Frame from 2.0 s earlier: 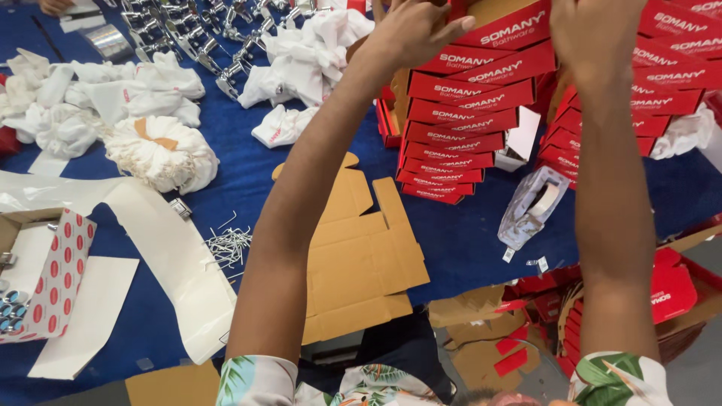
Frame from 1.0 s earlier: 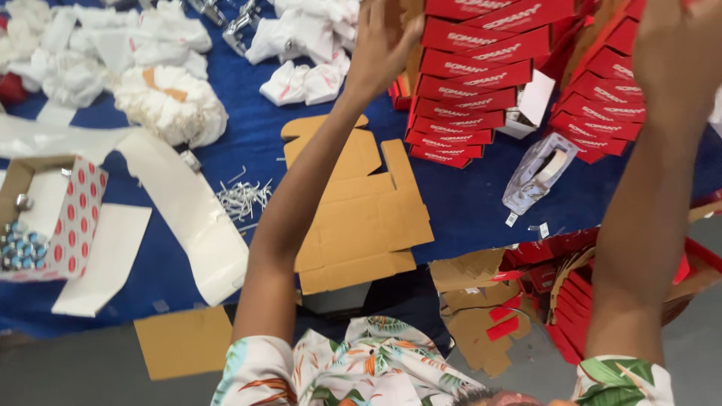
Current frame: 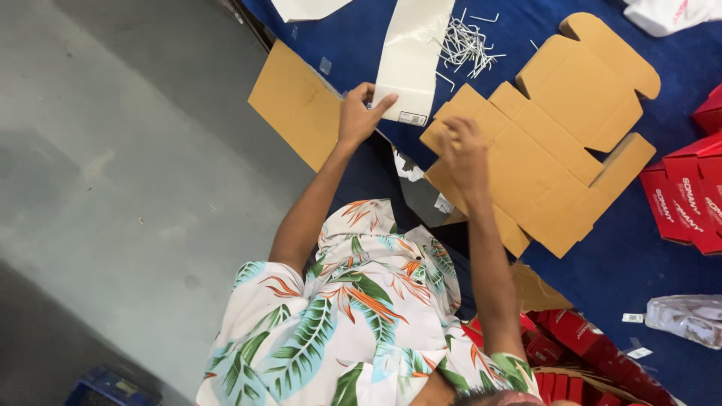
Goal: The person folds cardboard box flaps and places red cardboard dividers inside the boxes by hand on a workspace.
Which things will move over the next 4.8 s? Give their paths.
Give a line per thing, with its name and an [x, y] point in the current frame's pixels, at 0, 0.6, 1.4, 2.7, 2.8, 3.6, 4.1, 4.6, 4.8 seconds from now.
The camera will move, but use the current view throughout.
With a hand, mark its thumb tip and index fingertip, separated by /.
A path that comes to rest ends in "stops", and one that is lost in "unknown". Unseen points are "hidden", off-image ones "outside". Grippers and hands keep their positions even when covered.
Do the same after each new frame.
long white label backing strip: [413, 45] [436, 1] [423, 23] stops
small white barcode sticker: [412, 117] [501, 100] [612, 79] [596, 68] [585, 73] stops
small silver hex key: hidden hidden hidden hidden hidden [499, 50] [563, 112] stops
left hand: [392, 95]/[382, 92] [386, 83]/[390, 80] [526, 123]/[528, 83] [514, 122]/[511, 93] [503, 106]/[503, 81] [500, 49]/[499, 47] [555, 110]/[561, 100] [550, 110]/[548, 105] [551, 112]/[545, 108]
right hand: [440, 131]/[444, 119] [412, 121]/[411, 107] [605, 74]/[643, 50] [600, 70]/[615, 65] [600, 82]/[613, 65] [576, 153]/[590, 149] [575, 151]/[587, 146] outside outside/[707, 336]

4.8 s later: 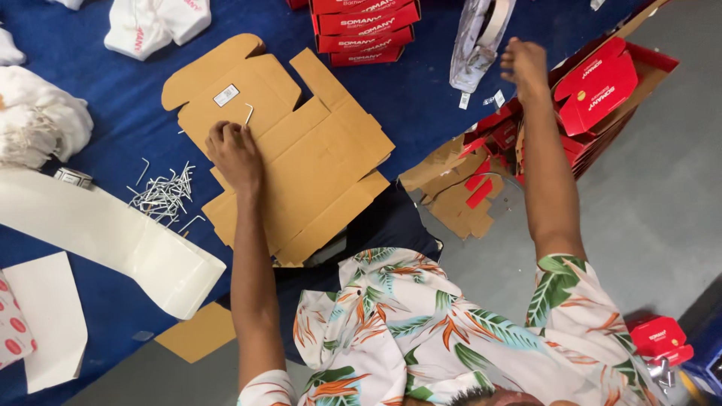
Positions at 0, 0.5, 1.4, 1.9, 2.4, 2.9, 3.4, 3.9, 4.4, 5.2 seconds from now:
foldable red and brown cardboard box: [291, 158] [291, 158] [291, 158] [291, 158] [291, 158] [291, 158] [291, 158] [279, 138] [250, 150] [272, 145]
small silver hex key: [248, 114] [253, 114] [251, 105] [218, 116] stops
piece of clear tape: hidden hidden [434, 85] [286, 111] [234, 101] [236, 98] [235, 98] [235, 98] hidden hidden
left hand: [246, 126]/[241, 129] [249, 127]/[244, 130] [248, 122]/[243, 121] [278, 102]/[277, 103] [225, 90]/[214, 88] [229, 91]/[172, 76] [218, 133]/[195, 118] [242, 158]/[220, 141] [200, 153]/[194, 141] [271, 214]/[213, 162]
right hand: [513, 39]/[507, 48] [508, 32]/[507, 38] [449, 86]/[438, 99] [291, 118]/[293, 124] [239, 97]/[246, 68] [260, 104]/[259, 66] [330, 200]/[291, 149] [344, 200]/[304, 172] [312, 175]/[291, 177] [331, 135]/[322, 132]

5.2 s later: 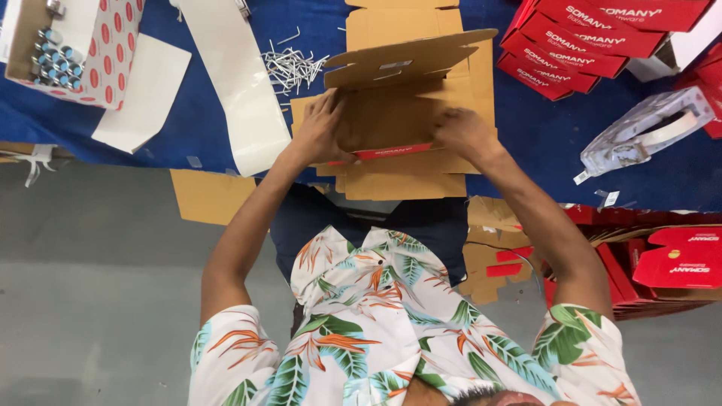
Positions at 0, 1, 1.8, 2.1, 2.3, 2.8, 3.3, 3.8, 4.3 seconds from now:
foldable red and brown cardboard box: [393, 111] [385, 101] [366, 110] [371, 104] [377, 105] [381, 100] [377, 98] [384, 94] [385, 96]
left hand: [355, 163]/[345, 90] [357, 158]/[335, 90] [362, 166]/[330, 84] [373, 160]/[333, 83] [380, 152]/[333, 88] [378, 123]/[333, 81] [327, 107]/[330, 101] [332, 106]/[330, 98] [309, 77]/[306, 83]
right hand: [444, 136]/[438, 129] [448, 58]/[460, 33] [387, 127]/[386, 100] [393, 114]/[415, 79] [403, 112]/[419, 82] [418, 98]/[420, 76] [350, 164]/[352, 144] [347, 137]/[330, 98] [340, 126]/[337, 93]

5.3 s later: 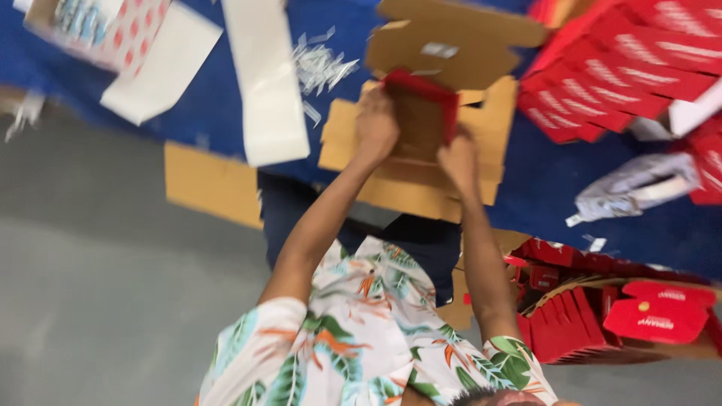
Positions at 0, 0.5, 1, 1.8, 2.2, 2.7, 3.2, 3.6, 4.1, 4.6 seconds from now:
foldable red and brown cardboard box: [420, 113] [563, 14] outside outside outside outside hidden hidden hidden hidden
long white label backing strip: [265, 79] [265, 79] [265, 79] [265, 79] [265, 79] [265, 79] [265, 79] [248, 78] [238, 62] [223, 51]
left hand: [387, 110]/[380, 87] [502, 39]/outside outside outside outside [507, 49]/[496, 32] [329, 172]/[323, 160] [255, 154]/[231, 153] [243, 135]/[248, 136] [234, 120]/[253, 127]
right hand: [446, 142]/[450, 133] [613, 65]/[624, 68] unknown

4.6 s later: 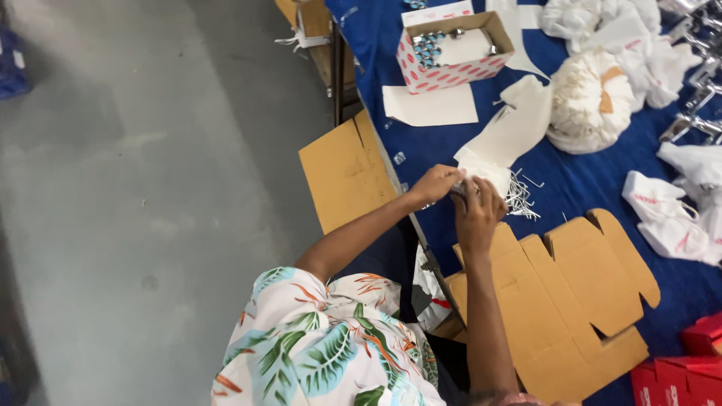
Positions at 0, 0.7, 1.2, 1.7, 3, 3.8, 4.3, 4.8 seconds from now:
long white label backing strip: [508, 133] [511, 139] [507, 133] [500, 125] [508, 152] stops
small white barcode sticker: hidden hidden [463, 177] [469, 197] [641, 260] [636, 272] stops
small silver hex key: hidden hidden hidden hidden hidden hidden [570, 199] [600, 249]
left hand: [465, 170]/[466, 184] [477, 160]/[472, 173] [469, 164]/[465, 178] [453, 153]/[447, 161] [571, 264]/[578, 236] [540, 202]/[543, 199] [554, 197]/[553, 195] [589, 242]/[586, 240]
right hand: [455, 196]/[470, 182] [472, 181]/[488, 169] [465, 179]/[470, 173] [477, 204]/[481, 200] [638, 251]/[683, 272] [614, 303]/[633, 309] [614, 310]/[634, 317] [614, 313]/[635, 319]

